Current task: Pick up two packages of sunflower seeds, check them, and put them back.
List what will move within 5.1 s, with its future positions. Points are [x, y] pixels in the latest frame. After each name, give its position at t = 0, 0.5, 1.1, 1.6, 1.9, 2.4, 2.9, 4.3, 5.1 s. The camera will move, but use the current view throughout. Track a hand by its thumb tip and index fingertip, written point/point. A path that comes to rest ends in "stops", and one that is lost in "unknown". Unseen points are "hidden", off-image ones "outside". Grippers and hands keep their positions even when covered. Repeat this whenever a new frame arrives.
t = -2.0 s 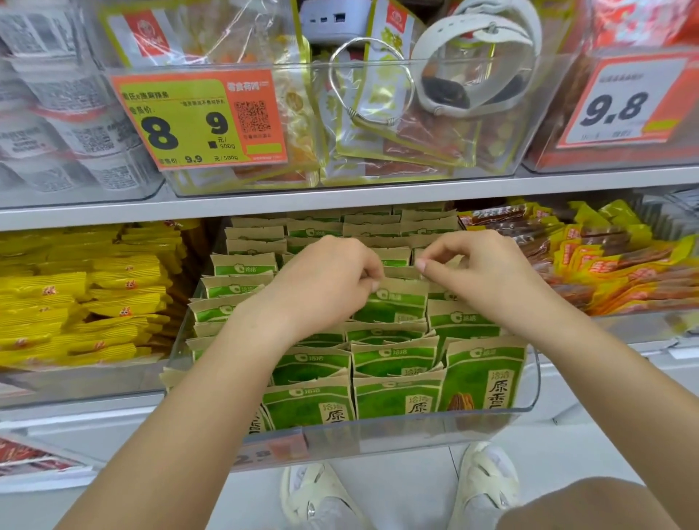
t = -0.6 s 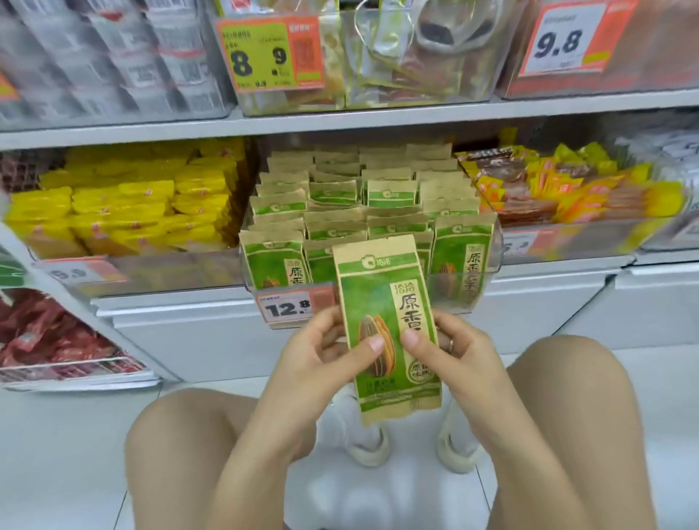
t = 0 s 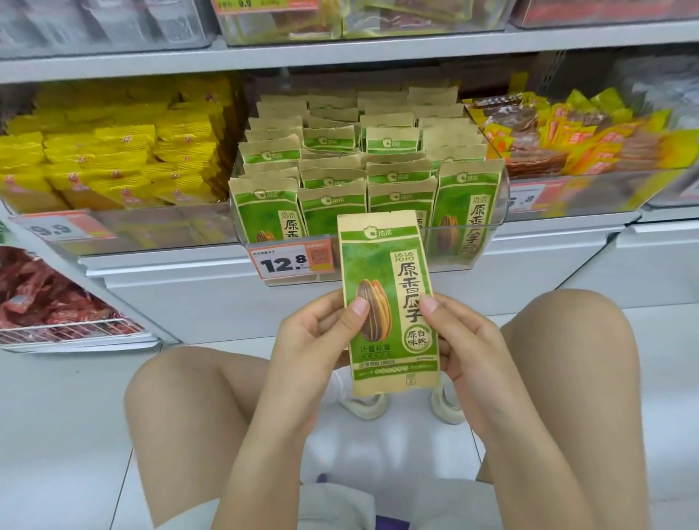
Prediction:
green sunflower seed packet: [388, 303] [387, 299] [389, 335] [389, 309] [360, 284] [364, 287] [354, 299] [375, 356] [387, 362]
left hand: [364, 307]/[376, 290] [407, 313]/[377, 294] [398, 310]/[390, 313] [393, 333]/[378, 300] [367, 310]/[351, 284] [359, 306]/[355, 287] [343, 301]/[359, 287] [357, 298]/[362, 308] [399, 307]/[381, 294]
right hand: [413, 298]/[394, 295] [379, 322]/[387, 295] [399, 280]/[392, 292] [395, 298]/[389, 294] [386, 350]/[387, 330] [383, 343]/[388, 352] [376, 322]/[396, 292] [392, 306]/[375, 316] [401, 311]/[400, 330]

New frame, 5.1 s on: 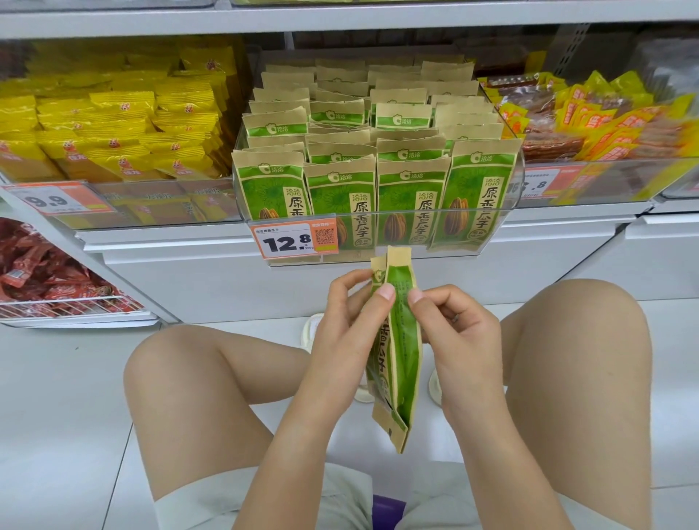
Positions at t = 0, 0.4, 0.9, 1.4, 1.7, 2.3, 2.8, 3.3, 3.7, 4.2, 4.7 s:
green sunflower seed packet: [393, 344] [414, 312] [348, 271] [354, 272] [351, 270] [412, 213] outside [409, 102] [413, 108] [414, 124] [413, 126]
green sunflower seed packet: [407, 134] [407, 134] [407, 134] [407, 134] [407, 134] [407, 134] [407, 134] [407, 134] [407, 134] [407, 134] [408, 68]
left hand: [407, 289]/[388, 276] [433, 343]/[407, 292] [363, 288]/[357, 276] [371, 284]/[374, 285] [374, 281]/[387, 270] [385, 229]/[401, 211] [393, 98]/[393, 99] [399, 121]/[404, 133] [406, 127]/[400, 137] [405, 134]/[401, 143] [388, 36]/[388, 51]
right hand: [409, 293]/[407, 313] [437, 279]/[431, 295] [375, 317]/[380, 320] [381, 314]/[379, 320] [351, 340]/[370, 320] [441, 221]/[426, 201] [510, 2]/outside [418, 100]/[419, 84] [419, 84]/[418, 85] [412, 129]/[414, 123] [422, 107]/[414, 113]

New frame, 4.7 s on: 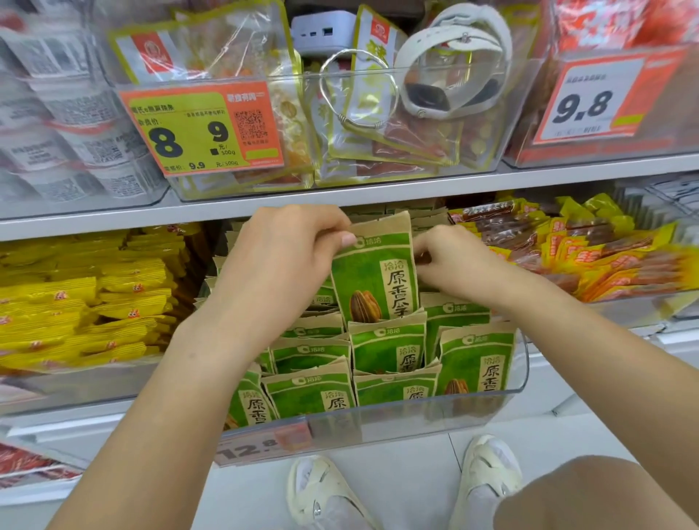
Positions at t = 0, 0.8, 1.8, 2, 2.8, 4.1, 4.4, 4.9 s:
green sunflower seed packet: [389, 305] [385, 347] stops
green sunflower seed packet: [375, 273] [273, 298] outside outside outside outside outside outside
left hand: [350, 228]/[353, 239] [168, 176]/[193, 189] outside outside outside outside/[305, 505] outside/[307, 504] outside/[335, 491]
right hand: [399, 266]/[391, 269] [448, 307]/[410, 328] outside outside outside outside outside outside

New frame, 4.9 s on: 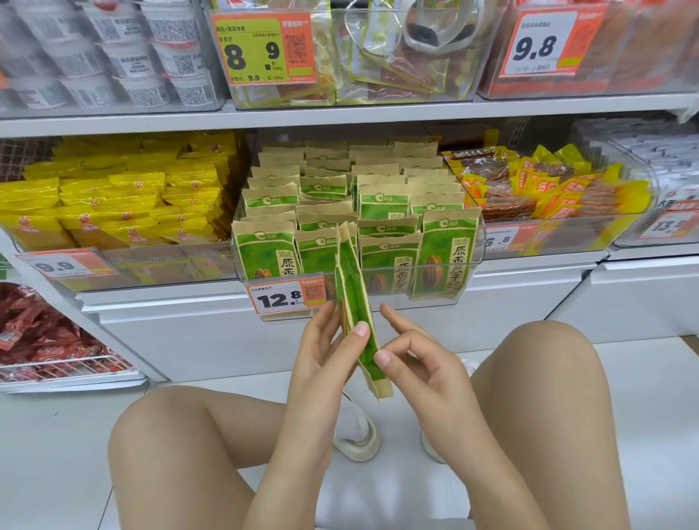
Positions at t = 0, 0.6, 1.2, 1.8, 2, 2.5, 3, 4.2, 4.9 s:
green sunflower seed packet: [359, 309] [388, 341] [384, 366] [381, 373] [363, 359] [363, 346] [366, 353] [340, 317] [396, 119]
left hand: [366, 331]/[346, 296] [361, 338]/[388, 323] [393, 334]/[363, 328] [367, 327]/[364, 332] [335, 317]/[340, 328] [382, 333]/[352, 325] [353, 333]/[354, 330] [356, 326]/[352, 309] [389, 142]/[385, 114]
right hand: [371, 356]/[371, 371] [425, 311]/[400, 306] [404, 335]/[397, 329] [398, 335]/[391, 330] [361, 371]/[365, 348] [365, 367]/[364, 337] [383, 349]/[362, 337] [347, 394]/[367, 322] [412, 125]/[420, 102]

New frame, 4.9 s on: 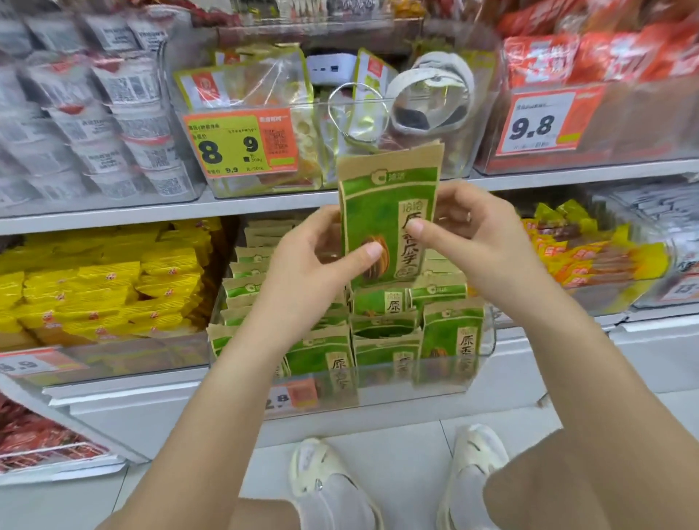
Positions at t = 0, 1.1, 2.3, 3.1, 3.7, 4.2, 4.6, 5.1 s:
green sunflower seed packet: [387, 222] [382, 289] hidden [377, 312] stops
green sunflower seed packet: [384, 325] [384, 325] [405, 349] [385, 433] [378, 471] [401, 470] [391, 473] [345, 433]
left hand: [379, 246]/[374, 212] [392, 281]/[382, 291] [383, 344]/[384, 313] [398, 436]/[364, 416] [375, 459]/[371, 438] [379, 451]/[382, 448] [402, 478]/[372, 436] [353, 416]/[327, 419]
right hand: [405, 227]/[412, 205] [389, 263]/[387, 266] [420, 364]/[401, 350] [391, 492]/[385, 432] [374, 406]/[375, 413] [398, 401]/[394, 410] [399, 410]/[395, 427] [373, 497]/[379, 489]

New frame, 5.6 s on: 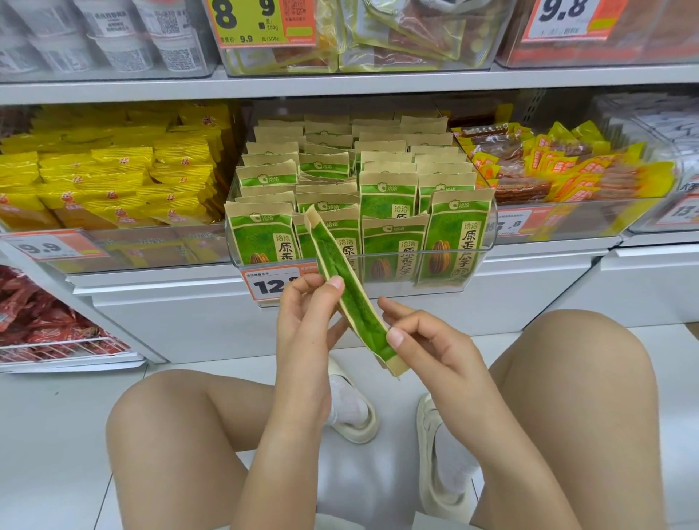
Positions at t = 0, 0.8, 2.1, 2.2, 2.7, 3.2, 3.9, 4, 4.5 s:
green sunflower seed packet: [353, 292] [382, 331] [380, 332] [379, 333] [385, 336] [362, 277] [353, 276] [352, 262] [393, 159]
left hand: [342, 281]/[337, 278] [370, 289]/[384, 281] [378, 278]/[367, 304] [381, 279]/[364, 300] [392, 292]/[375, 297] [390, 302]/[371, 270] [378, 294]/[387, 279] [389, 285]/[387, 266] [383, 158]/[394, 147]
right hand: [388, 337]/[381, 355] [413, 279]/[399, 274] [399, 291]/[390, 296] [397, 291]/[389, 298] [396, 273]/[395, 296] [405, 298]/[398, 303] [370, 327]/[367, 333] [361, 333]/[355, 334] [430, 161]/[422, 132]

